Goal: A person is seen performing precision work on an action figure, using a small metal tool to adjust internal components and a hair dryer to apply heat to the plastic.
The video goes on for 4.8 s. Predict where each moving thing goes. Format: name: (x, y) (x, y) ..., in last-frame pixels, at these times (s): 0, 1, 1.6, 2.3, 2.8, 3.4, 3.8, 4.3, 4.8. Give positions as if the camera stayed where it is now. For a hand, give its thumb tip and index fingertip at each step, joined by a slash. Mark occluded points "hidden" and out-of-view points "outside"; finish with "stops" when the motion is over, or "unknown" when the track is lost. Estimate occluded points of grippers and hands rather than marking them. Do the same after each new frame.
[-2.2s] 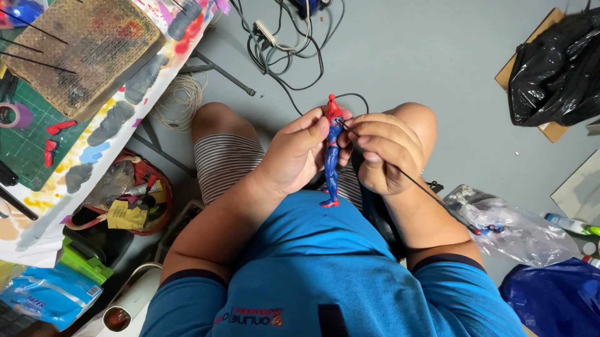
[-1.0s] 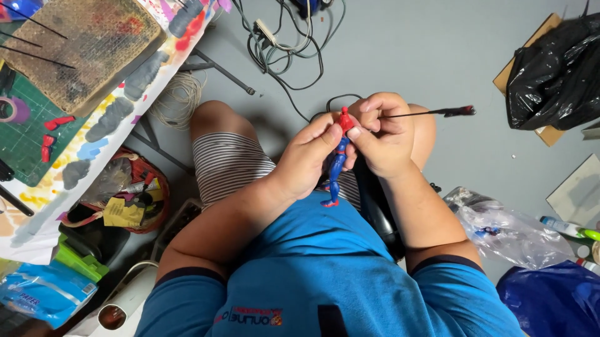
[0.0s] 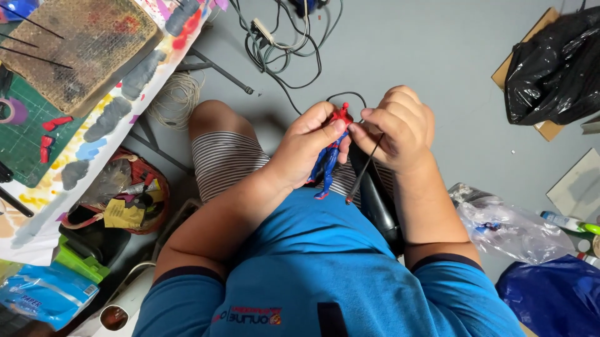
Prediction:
red and blue Spider-Man action figure: (333, 145) (337, 137) (338, 138) (333, 139) (332, 140) (337, 138) (335, 132) stops
thin metal rod with alligator clip: (367, 163) (390, 81) (391, 82) (396, 89) (388, 119) (449, 136) (436, 155) (433, 151) (427, 140)
left hand: (344, 122)/(347, 128) (338, 119)/(346, 113) (344, 123)/(351, 116) (335, 107)/(352, 112) (338, 112)/(354, 117) (336, 117)/(359, 114) (330, 111)/(352, 105) stops
right hand: (353, 124)/(361, 111) (349, 123)/(348, 94) (346, 128)/(350, 90) (349, 123)/(355, 91) (340, 129)/(352, 99) (398, 137)/(390, 135) (381, 140)/(373, 138) (377, 133)/(371, 132) (375, 127)/(368, 127)

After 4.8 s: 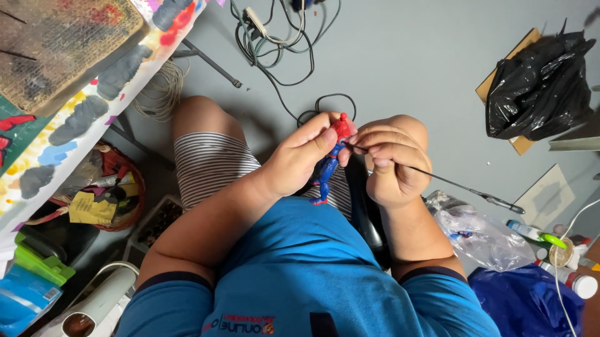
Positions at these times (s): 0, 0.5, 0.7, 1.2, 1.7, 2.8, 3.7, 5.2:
thin metal rod with alligator clip: (435, 176) (440, 172) (441, 175) (415, 196) (431, 154) (445, 161) (442, 156) (440, 154)
right hand: (382, 157)/(373, 154) (385, 155)/(375, 152) (382, 154)/(374, 152) (358, 154)/(357, 156) (364, 138)/(358, 142) (376, 148)/(369, 150) (368, 141)/(363, 145) (371, 141)/(365, 144)

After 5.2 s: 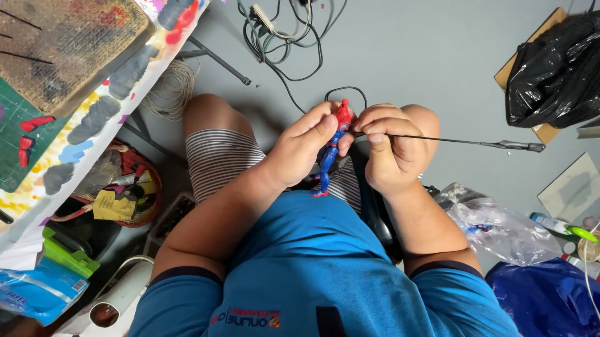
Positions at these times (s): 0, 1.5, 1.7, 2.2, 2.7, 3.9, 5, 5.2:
red and blue Spider-Man action figure: (335, 142) (337, 143) (338, 144) (338, 146) (337, 147) (332, 147) (331, 140) (333, 130)
thin metal rod with alligator clip: (445, 140) (446, 121) (446, 122) (449, 135) (405, 190) (436, 146) (399, 190) (448, 145)
left hand: (334, 117)/(354, 117) (337, 120)/(356, 124) (338, 119)/(357, 123) (339, 121)/(358, 123) (335, 119)/(351, 119) (332, 124)/(351, 123) (330, 110)/(348, 111) (329, 101)/(345, 102)
right hand: (373, 130)/(368, 133) (375, 124)/(372, 127) (376, 123)/(373, 125) (372, 128)/(368, 132) (354, 138)/(352, 141) (361, 134)/(358, 137) (348, 137)/(345, 138) (392, 117)/(380, 113)

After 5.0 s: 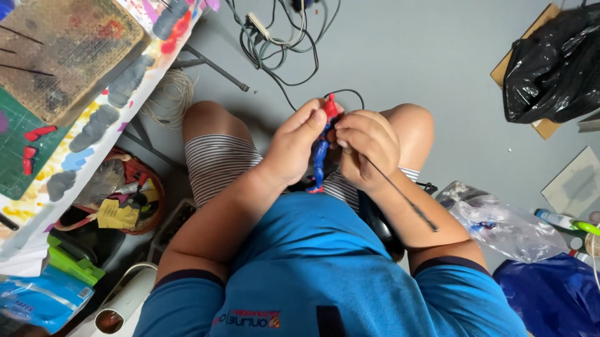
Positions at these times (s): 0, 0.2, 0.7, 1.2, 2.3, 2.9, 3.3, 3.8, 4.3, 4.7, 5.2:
red and blue Spider-Man action figure: (324, 139) (326, 128) (333, 125) (327, 124) (336, 127) (341, 128) (343, 139) (343, 142) (341, 139) stops
thin metal rod with alligator clip: (391, 184) (435, 138) (374, 155) (367, 139) (439, 139) (427, 157) (413, 99) (397, 91) (419, 106) (428, 125) (430, 132)
left hand: (321, 109)/(339, 110) (320, 100)/(336, 101) (323, 103)/(327, 95) (328, 103)/(330, 100) (334, 116)/(339, 97) (342, 119)/(344, 99) (358, 134)/(351, 117) (358, 133)/(352, 123) (355, 131)/(346, 115) (351, 130)/(339, 114) (352, 129)/(340, 114)
right hand: (339, 135)/(337, 136) (380, 113)/(369, 110) (339, 119)/(344, 107) (330, 117)/(334, 110) (398, 121)/(387, 120) (381, 127)/(372, 126) (390, 102)/(378, 107) (382, 96)/(370, 103) (391, 106)/(377, 110) (390, 115)/(377, 118) (389, 120)/(376, 121)

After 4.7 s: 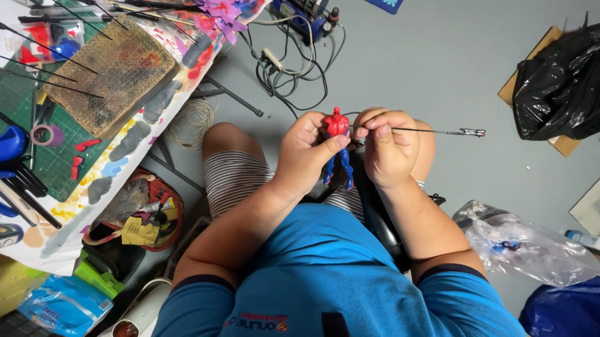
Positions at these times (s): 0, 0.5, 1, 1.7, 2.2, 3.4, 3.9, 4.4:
thin metal rod with alligator clip: (417, 130) (419, 136) (407, 111) (415, 108) (415, 111) (407, 118) (407, 120) (413, 126)
right hand: (382, 123)/(371, 127) (381, 127)/(371, 129) (381, 111)/(371, 114) (384, 108)/(373, 112) (390, 112)/(373, 115) (381, 117)/(368, 122) (393, 115)/(378, 119) (391, 122)/(373, 125)

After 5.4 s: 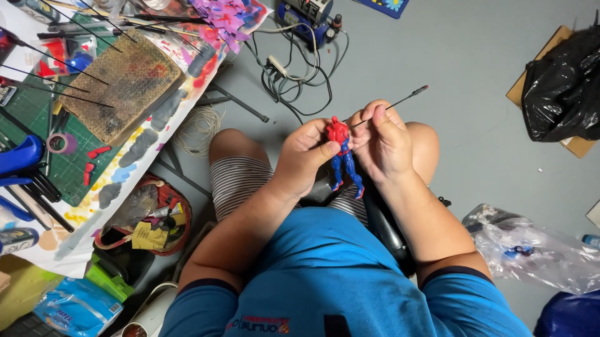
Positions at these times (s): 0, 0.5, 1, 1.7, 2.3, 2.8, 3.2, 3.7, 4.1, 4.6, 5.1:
thin metal rod with alligator clip: (389, 107) (403, 121) (397, 145) (429, 128) (432, 129) (421, 167) (425, 154) (398, 191) (387, 201) (400, 114) (380, 108)
left hand: (345, 143)/(342, 129) (340, 138)/(333, 127) (332, 137)/(328, 123) (341, 152)/(344, 136) (342, 146)/(351, 133) (333, 134)/(351, 132) (339, 143)/(349, 138) (339, 134)/(349, 131) (337, 136)/(339, 128) (334, 138)/(345, 132) (335, 133)/(342, 130)
right hand: (382, 110)/(368, 117) (388, 120)/(370, 124) (376, 141)/(359, 137) (395, 135)/(378, 143) (398, 132)/(381, 139) (377, 150)/(367, 149) (379, 146)/(368, 148) (356, 162)/(353, 155) (348, 164)/(349, 153) (385, 117)/(370, 124) (375, 108)/(360, 119)

